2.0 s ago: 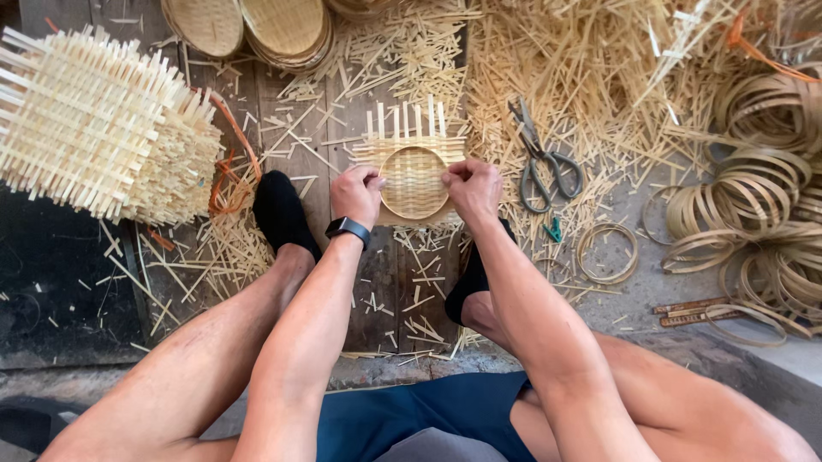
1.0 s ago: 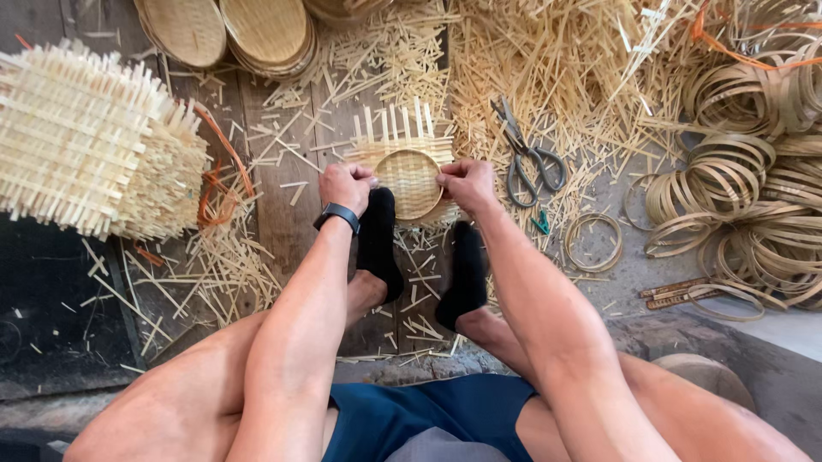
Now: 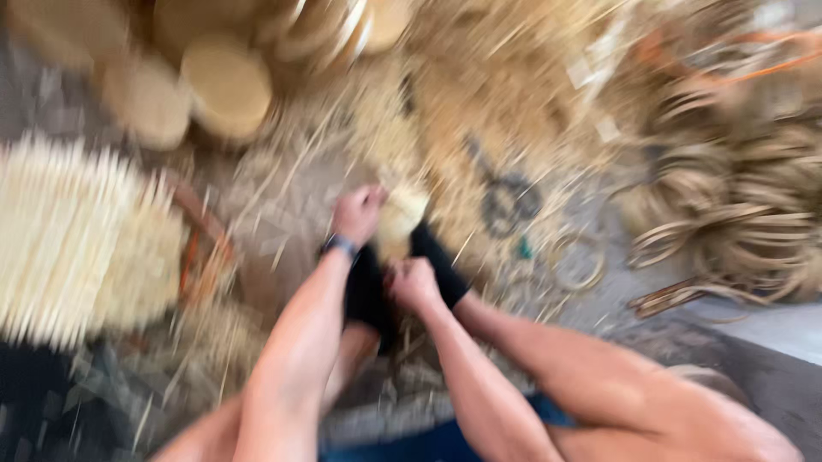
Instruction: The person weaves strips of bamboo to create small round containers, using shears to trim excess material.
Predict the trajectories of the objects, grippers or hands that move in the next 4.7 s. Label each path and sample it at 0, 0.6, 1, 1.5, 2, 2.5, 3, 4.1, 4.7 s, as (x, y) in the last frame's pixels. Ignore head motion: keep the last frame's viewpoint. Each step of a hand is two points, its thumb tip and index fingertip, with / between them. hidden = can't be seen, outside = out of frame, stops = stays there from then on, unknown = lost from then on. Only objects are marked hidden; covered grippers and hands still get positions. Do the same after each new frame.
metal shears: (501, 190) (501, 190) (501, 190) (501, 190) (484, 201) (476, 249) (448, 230) (443, 234) (431, 230)
round wooden mold with square handle: hidden hidden hidden (387, 212) (378, 231) (375, 238) (382, 222) (378, 237) (378, 242)
bamboo ring: (397, 227) (389, 225) (382, 222) (379, 227) (377, 232) (374, 238) hidden hidden (377, 242)
left hand: (379, 192)/(378, 194) (377, 186)/(373, 184) (354, 196)/(349, 198) (375, 220)/(367, 207) (386, 249)/(361, 224) (379, 250)/(378, 216) (399, 238)/(391, 212) (391, 245)/(358, 224) (375, 258)/(379, 232)
right hand: (396, 255)/(395, 271) (409, 200)/(420, 214) (406, 195)/(424, 204) (549, 171)/(556, 172) (479, 235)/(503, 210) (463, 253)/(482, 247) (464, 239)/(471, 225) (450, 251)/(471, 228) (441, 243)/(465, 233)

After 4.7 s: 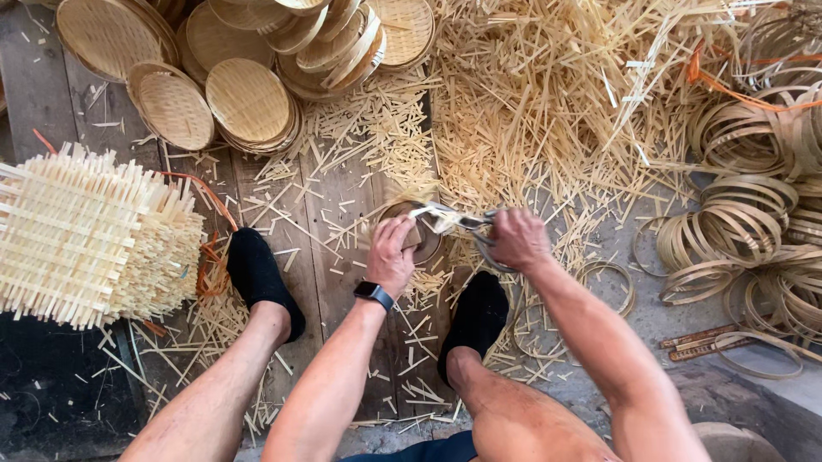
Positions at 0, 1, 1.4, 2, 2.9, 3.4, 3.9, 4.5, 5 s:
metal shears: (470, 223) (471, 227) (468, 228) (467, 232) (526, 211) stops
round wooden mold with square handle: (411, 231) (409, 234) (404, 239) (412, 245) (423, 250) (416, 252) (433, 251) (466, 244) (406, 247)
woven bamboo mat: hidden hidden hidden hidden hidden hidden (430, 236) outside outside
bamboo ring: (411, 231) (409, 236) (404, 239) (410, 242) (422, 249) (416, 253) (431, 240) outside outside
left hand: (409, 247)/(413, 221) (429, 253)/(420, 219) (419, 255)/(405, 221) (399, 258)/(423, 236) (401, 236)/(394, 229) (395, 265)/(402, 265) (421, 244)/(416, 229) (221, 94)/(261, 119) (386, 241)/(381, 234)
right hand: (480, 237)/(506, 229) (484, 242)/(503, 214) (485, 238)/(502, 210) (479, 247)/(505, 221) (441, 232)/(446, 235) (442, 252)/(444, 260) (432, 253)/(440, 256) (488, 239)/(472, 245) (430, 238)/(420, 245)

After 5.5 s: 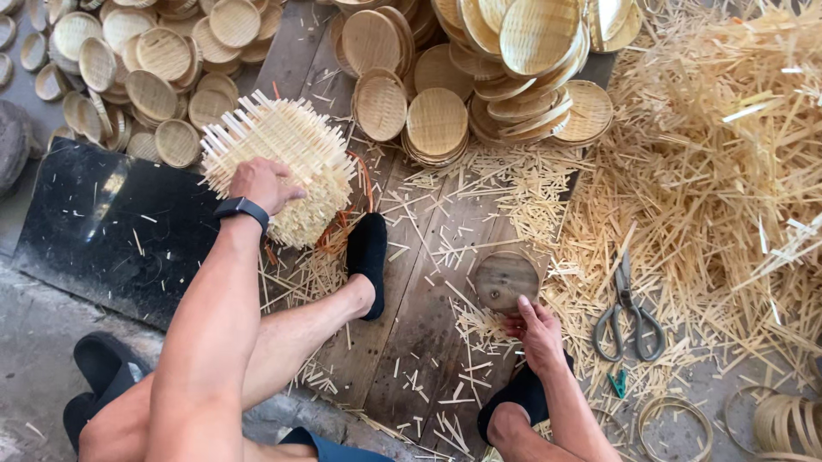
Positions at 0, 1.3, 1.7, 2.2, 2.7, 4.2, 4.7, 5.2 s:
woven bamboo mat: (270, 154) (504, 284) (504, 284) (521, 271) stops
bamboo ring: (673, 431) (673, 431) (673, 431) (702, 446) (690, 426) (554, 309) (550, 317) (525, 280)
left hand: (303, 192)/(284, 174) (471, 284)/(467, 275) (469, 283)/(464, 275) (447, 272)/(429, 250) (451, 260)/(447, 242) (545, 239)/(549, 245) (525, 212)/(524, 269) (506, 224)/(507, 243)
right hand: (523, 300)/(513, 305) (538, 304)/(542, 302) (535, 303)/(539, 303) (680, 396)/(691, 399) (671, 429)/(673, 437) (563, 252)/(562, 239) (529, 268)/(527, 257) (584, 245)/(554, 263)

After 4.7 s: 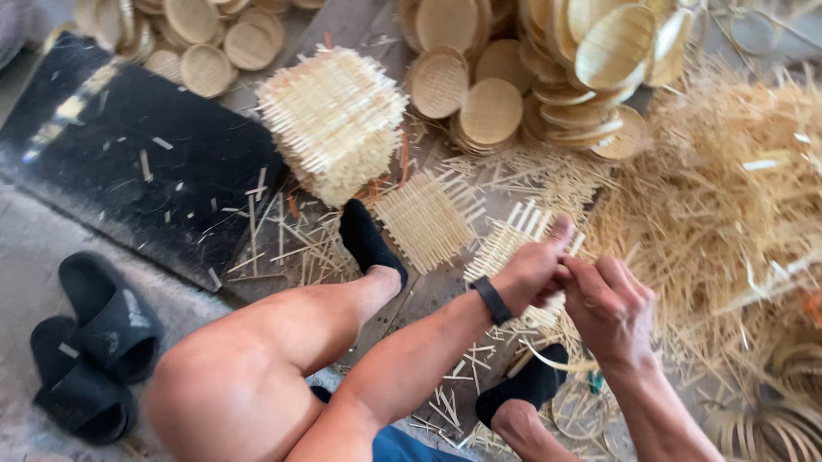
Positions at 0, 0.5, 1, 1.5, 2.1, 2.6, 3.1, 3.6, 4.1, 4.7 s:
woven bamboo mat: (520, 263) (520, 263) (520, 263) (520, 263) (520, 263) (520, 263) (520, 263) (538, 280) (540, 283) hidden
bamboo ring: (575, 318) (565, 280) (557, 272) (532, 279) (528, 283) (526, 283) (531, 288) (530, 282) (535, 284) (581, 321)
left hand: (564, 218)/(553, 270) (538, 226)/(534, 244) (527, 226)/(525, 234) (495, 264)/(495, 257) (491, 261)/(489, 254) (491, 265)/(489, 256) (544, 271)/(544, 265) (533, 260)/(526, 264) (535, 273)/(535, 259) (538, 321)/(546, 320)
right hand: (564, 269)/(566, 259) (607, 259)/(575, 271) (572, 277)/(564, 281) (550, 292)/(553, 291) (547, 291)/(552, 290) (541, 294)/(550, 293) (497, 305)/(485, 321) (548, 290)/(547, 297) (616, 292)/(619, 315) (609, 371)/(638, 357)

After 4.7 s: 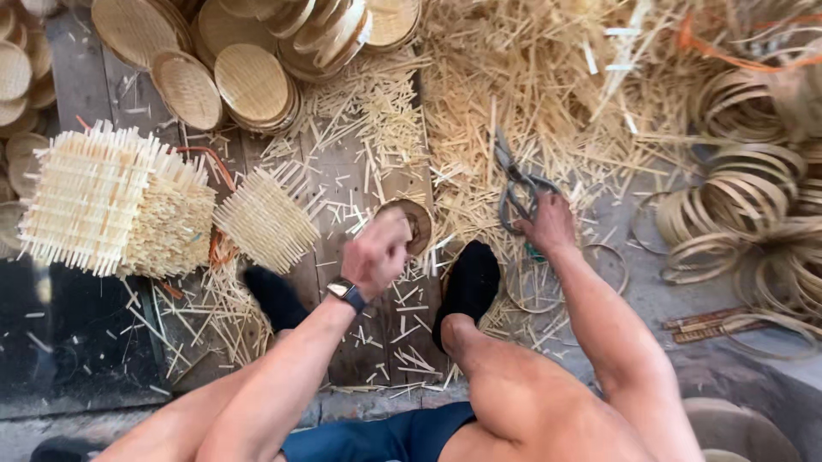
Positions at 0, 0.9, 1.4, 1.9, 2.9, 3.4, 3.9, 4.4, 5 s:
metal shears: (520, 187) (432, 242) (477, 236) (466, 225) (461, 208) (457, 211) (455, 212) (445, 206) (455, 207)
round wooden mold with square handle: (405, 227) (387, 208) (387, 212) stops
bamboo ring: (405, 227) (387, 208) (387, 212) stops
left hand: (396, 241)/(402, 235) (403, 219)/(384, 198) (403, 223)/(391, 195) (386, 227)/(401, 208) (393, 222)/(401, 216) (397, 229)/(385, 204) (408, 234)/(397, 212) (403, 238)/(397, 209) (395, 231)/(407, 209)
right hand: (524, 221)/(541, 192) (426, 252)/(429, 257) (477, 254)/(502, 234) (470, 241)/(494, 217) (477, 214)/(498, 201) (477, 213)/(497, 207) (481, 219)/(495, 203) (461, 217)/(483, 193) (480, 212)/(497, 207)

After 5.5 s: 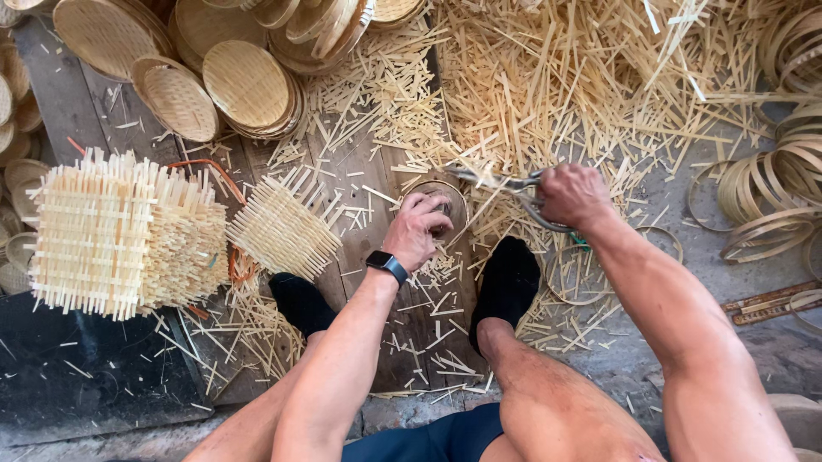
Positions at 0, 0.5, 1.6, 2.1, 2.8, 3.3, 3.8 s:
metal shears: (516, 187) (524, 176) (560, 140) stops
round wooden mold with square handle: (433, 209) (437, 212) (447, 206) (444, 212) (454, 219) (478, 201) (443, 200)
woven bamboo mat: hidden hidden hidden hidden (438, 202) (284, 124) hidden
bamboo ring: (433, 209) (437, 212) (447, 211) (444, 214) (439, 205) (284, 124) hidden
left hand: (426, 233)/(448, 226) (433, 236)/(443, 236) (415, 195)/(415, 189) (426, 218)/(428, 219) (435, 211)/(429, 201) (210, 119)/(236, 117) (411, 169)/(417, 182)
right hand: (533, 192)/(557, 188) (548, 187)/(563, 183) (476, 212)/(472, 213) (469, 208)/(473, 217) (445, 219)/(456, 209) (489, 201)/(486, 195) (472, 194)/(457, 182)

